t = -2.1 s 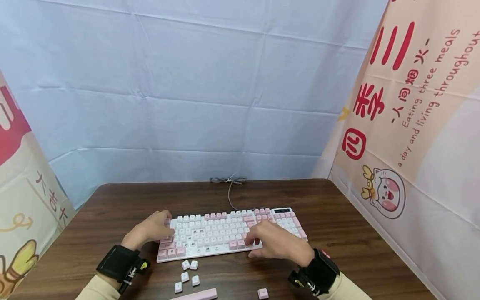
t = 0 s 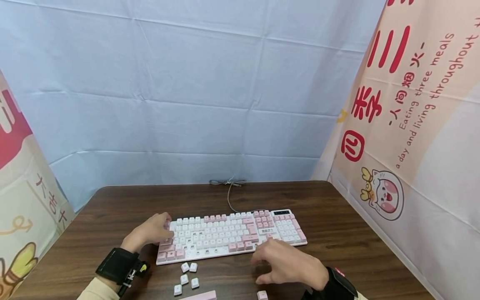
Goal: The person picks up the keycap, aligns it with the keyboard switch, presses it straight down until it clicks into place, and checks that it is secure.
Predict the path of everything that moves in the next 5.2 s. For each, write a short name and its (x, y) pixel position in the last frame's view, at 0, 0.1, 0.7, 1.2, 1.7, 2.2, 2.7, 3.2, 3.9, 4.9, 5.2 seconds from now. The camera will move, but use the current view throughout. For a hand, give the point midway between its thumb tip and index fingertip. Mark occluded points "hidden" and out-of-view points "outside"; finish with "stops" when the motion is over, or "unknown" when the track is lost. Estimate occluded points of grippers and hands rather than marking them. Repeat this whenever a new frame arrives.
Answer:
pink keycap: (262, 295) (262, 295) (262, 295) (261, 295) (260, 291) (260, 290) (259, 290) (257, 286) (255, 274) (255, 269) (255, 267)
right hand: (259, 274) (260, 278) (263, 289) (264, 292) (266, 294) (267, 292) (267, 292) (264, 288) (259, 278) (258, 270) (258, 269)

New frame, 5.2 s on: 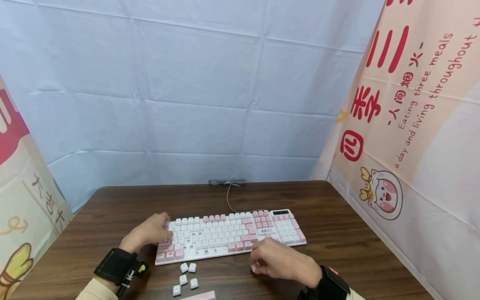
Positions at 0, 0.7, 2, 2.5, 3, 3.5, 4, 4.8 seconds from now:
pink keycap: (254, 268) (256, 264) (256, 260) (256, 258) (256, 256) (256, 254) (257, 251) (256, 247)
right hand: (257, 269) (258, 265) (260, 262) (261, 260) (261, 258) (261, 255) (262, 251) (262, 248)

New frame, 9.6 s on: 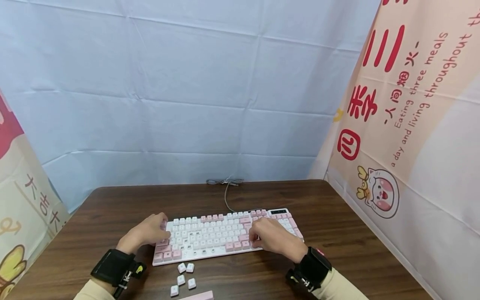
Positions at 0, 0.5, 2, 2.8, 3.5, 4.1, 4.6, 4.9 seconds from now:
right hand: (258, 244) (257, 245) (259, 243) (257, 244) (261, 238) (279, 216) (283, 216) (286, 217)

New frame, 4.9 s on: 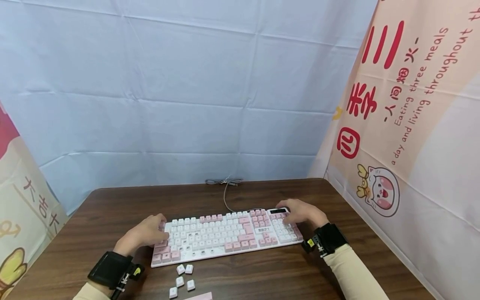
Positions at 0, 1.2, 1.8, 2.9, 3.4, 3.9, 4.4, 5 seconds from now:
left hand: (173, 229) (173, 229) (173, 229) (171, 222) (171, 223) (176, 219) (195, 259) (192, 283)

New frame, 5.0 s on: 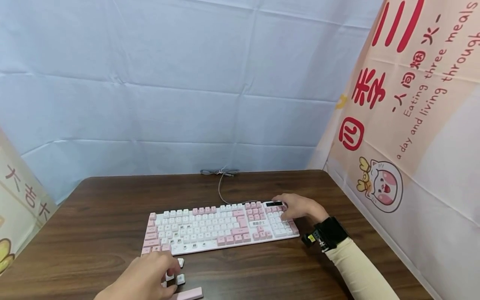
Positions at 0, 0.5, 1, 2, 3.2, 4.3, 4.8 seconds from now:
white keycap: hidden (171, 262) (171, 260) (170, 257) (178, 231) (182, 227) (184, 226)
left hand: (181, 281) (176, 266) (176, 262) (177, 260) (186, 234) (189, 229) (190, 227)

